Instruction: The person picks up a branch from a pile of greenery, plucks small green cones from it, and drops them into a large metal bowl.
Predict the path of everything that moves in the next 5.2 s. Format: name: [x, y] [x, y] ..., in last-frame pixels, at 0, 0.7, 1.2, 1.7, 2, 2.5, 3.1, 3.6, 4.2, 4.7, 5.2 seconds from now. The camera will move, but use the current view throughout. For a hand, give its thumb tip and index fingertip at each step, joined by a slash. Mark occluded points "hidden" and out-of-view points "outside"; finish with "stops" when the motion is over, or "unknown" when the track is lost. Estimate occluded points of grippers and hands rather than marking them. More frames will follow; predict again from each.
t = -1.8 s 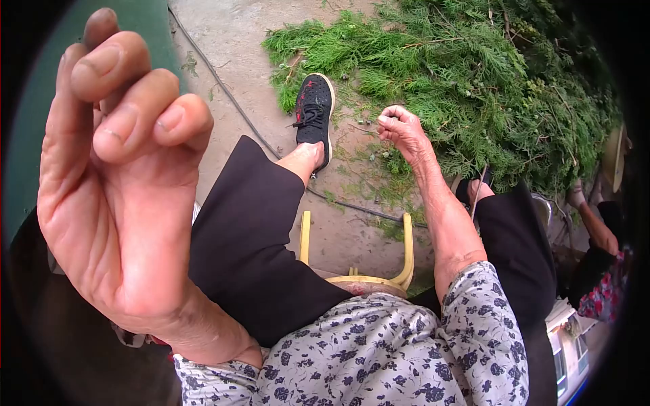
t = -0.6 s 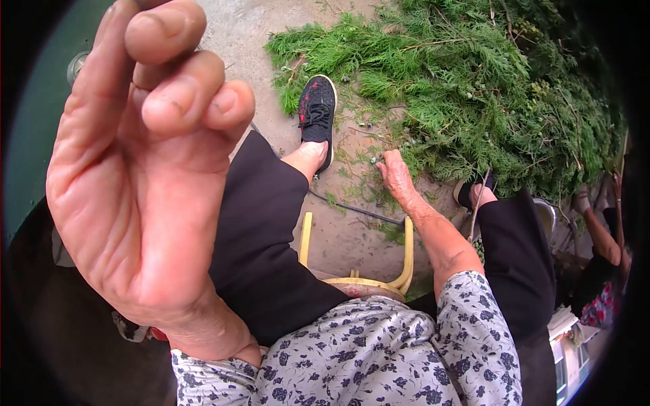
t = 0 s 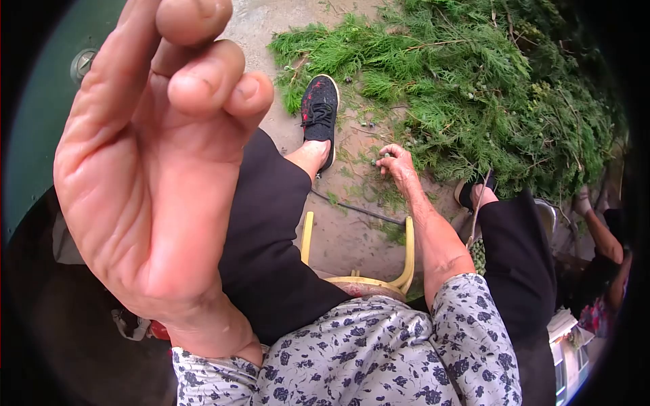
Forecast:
cypress branch with green cones: [467, 96] [467, 96] [467, 96] [467, 96] [467, 96] [467, 96] [467, 96] [467, 96] [467, 96] [529, 120] hidden
left hand: [139, 17]/outside [141, 15]/outside [151, 3]/outside [164, 2]/outside [159, 2]/outside outside outside outside unknown
right hand: [379, 157]/[379, 155] [374, 167]/[369, 162] [417, 151]/[417, 151] [391, 158]/[398, 153] [401, 154]/[400, 151] [406, 133]/[410, 125] [560, 177]/[559, 166] [534, 286]/[534, 281] [534, 121]/[529, 113] [498, 96]/[500, 94] [601, 142]/[597, 136]

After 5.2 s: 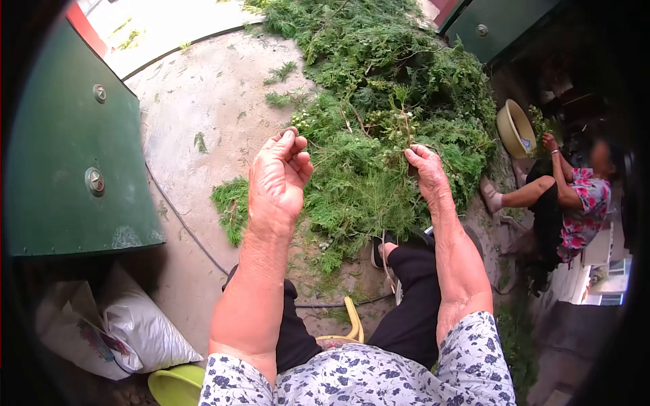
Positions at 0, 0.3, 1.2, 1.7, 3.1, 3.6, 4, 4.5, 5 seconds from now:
cypress branch with green cones: [378, 167] [394, 166] [376, 185] [369, 177] [355, 165] [360, 166] [362, 169] [369, 170] [365, 167]
left hand: [287, 132]/[290, 132] [307, 132]/[310, 132] [368, 154]/[383, 146] [381, 178]/[382, 153] [375, 153]/[370, 144] [386, 152]/[383, 147] [384, 156]/[385, 154] [391, 164]/[386, 160] [386, 155]/[382, 152]
right hand: [405, 150]/[403, 149] [425, 152]/[416, 148] [405, 150]/[384, 152] [405, 149]/[401, 145] [404, 148]/[401, 139] [397, 156]/[395, 147] [403, 154]/[394, 151] [395, 163]/[395, 148] [439, 132]/[432, 130]

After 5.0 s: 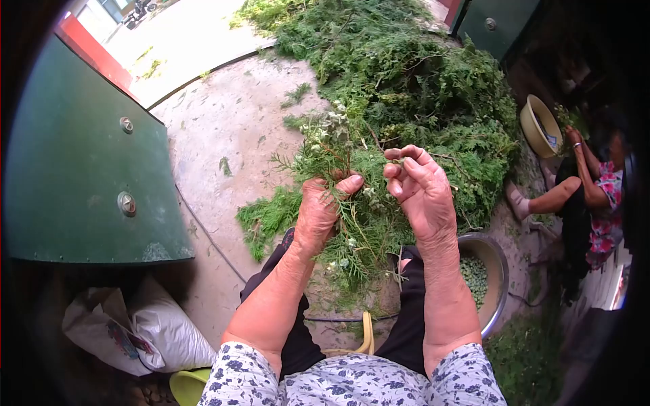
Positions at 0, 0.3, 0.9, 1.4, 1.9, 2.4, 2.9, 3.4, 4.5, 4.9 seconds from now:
cypress branch with green cones: [347, 191] [344, 191] [337, 192] [338, 191] [337, 193] [333, 190] [331, 188] [342, 192] [340, 193] [336, 189]
left hand: [360, 179]/[359, 177] [356, 175]/[352, 170] [353, 179]/[346, 172] [358, 182]/[352, 178] [358, 181]/[348, 175] [349, 171]/[334, 162] [337, 165]/[341, 164] [353, 176]/[355, 183] [369, 188]/[360, 194] [359, 183]/[357, 182]
right hand: [412, 150]/[405, 149] [371, 187]/[376, 174] [384, 175]/[379, 172] [396, 170]/[391, 164] [408, 159]/[396, 160] [371, 197]/[371, 183] [374, 188]/[377, 179] [379, 168]/[377, 166] [420, 148]/[415, 156] [387, 165]/[385, 172]

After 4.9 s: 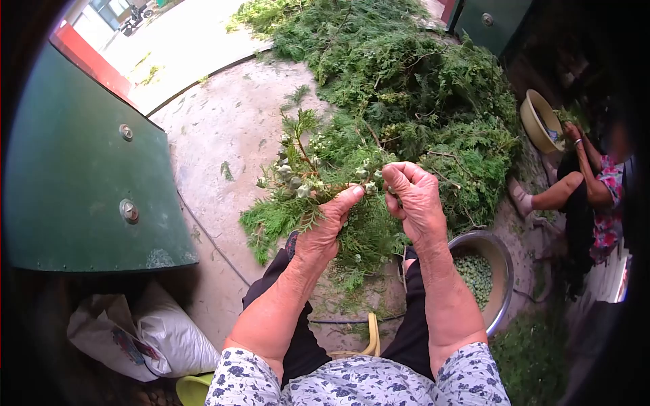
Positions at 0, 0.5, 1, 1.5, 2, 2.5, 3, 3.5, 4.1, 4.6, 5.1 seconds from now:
cypress branch with green cones: [337, 193] [327, 191] [337, 195] [339, 199] [337, 199] [335, 201] [363, 226] [403, 282] [376, 353] [358, 369] [349, 374]
left hand: [360, 186]/[359, 185] [354, 183]/[351, 182] [360, 192]/[359, 190] [348, 194]/[347, 196] [352, 194]/[349, 199] [351, 188]/[351, 192] [380, 215]/[378, 220] [421, 270]/[419, 271] [389, 342]/[381, 343] [382, 362]/[378, 363] [363, 363]/[363, 363]
right hand: [388, 167]/[386, 175] [398, 163]/[389, 169] [386, 176]/[379, 186] [380, 181]/[373, 176] [371, 185]/[366, 179] [466, 185]/[466, 179] [494, 292]/[495, 289] [500, 270]/[493, 255] [429, 339]/[433, 312] [422, 332]/[421, 317] [433, 327]/[433, 313]

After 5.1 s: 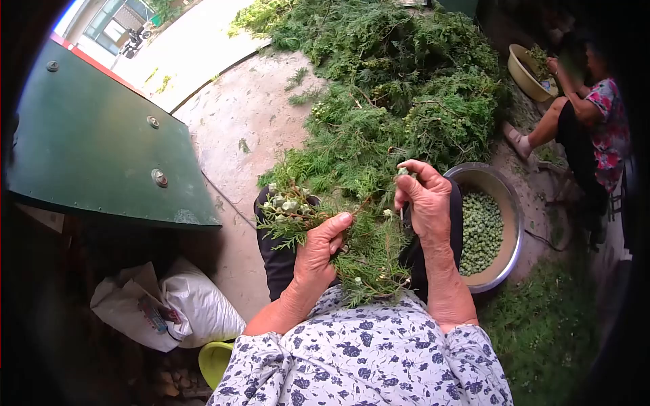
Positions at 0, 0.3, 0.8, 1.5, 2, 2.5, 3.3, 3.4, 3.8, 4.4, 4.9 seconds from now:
cypress branch with green cones: [335, 231] [331, 224] [337, 228] [326, 217] [311, 209] [310, 204] [321, 214] [320, 212] [318, 210] [321, 195] [317, 188]
left hand: [345, 215]/[346, 218] [342, 209]/[345, 212] [348, 208]/[348, 213] [325, 199]/[329, 198] [328, 203]/[329, 197] [345, 208]/[342, 202] [337, 198]/[338, 195] [328, 194]/[330, 191] [313, 184]/[316, 181] [311, 168]/[318, 172] [317, 164]/[322, 169]
right hand: [403, 176]/[401, 167] [410, 170]/[404, 169] [373, 189]/[370, 184] [382, 216]/[379, 219] [359, 220]/[360, 220] [350, 232]/[353, 231] [465, 163]/[461, 163] [491, 178]/[490, 177] [517, 222]/[518, 216] [356, 224]/[358, 209] [365, 225]/[368, 218]

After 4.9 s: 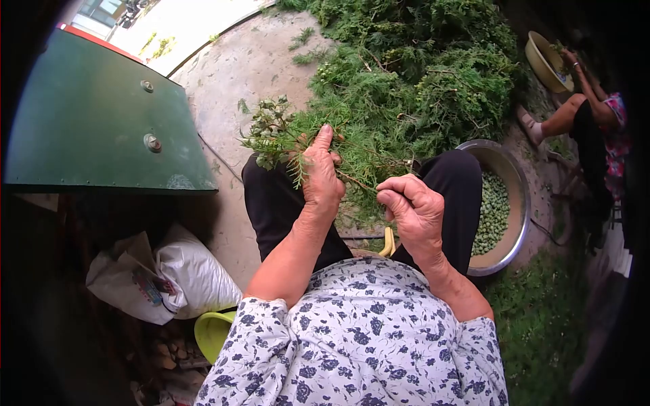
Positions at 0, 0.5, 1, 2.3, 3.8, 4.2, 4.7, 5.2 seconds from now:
cypress branch with green cones: [325, 150] [324, 147] [331, 148] [318, 138] [343, 142] [306, 133] [340, 150] [346, 155]
left hand: [325, 123]/[331, 130] [315, 117]/[317, 123] [317, 123]/[318, 128] [305, 110]/[313, 119] [340, 112]/[348, 122] [292, 100]/[299, 109] [363, 140]/[358, 136] [382, 164]/[378, 146]
right hand: [380, 196]/[384, 189] [396, 203]/[397, 197] [383, 186]/[376, 178] [373, 199]/[366, 194] [371, 157]/[369, 152] [381, 180]/[373, 178] [410, 167]/[402, 153] [391, 161]/[386, 148]

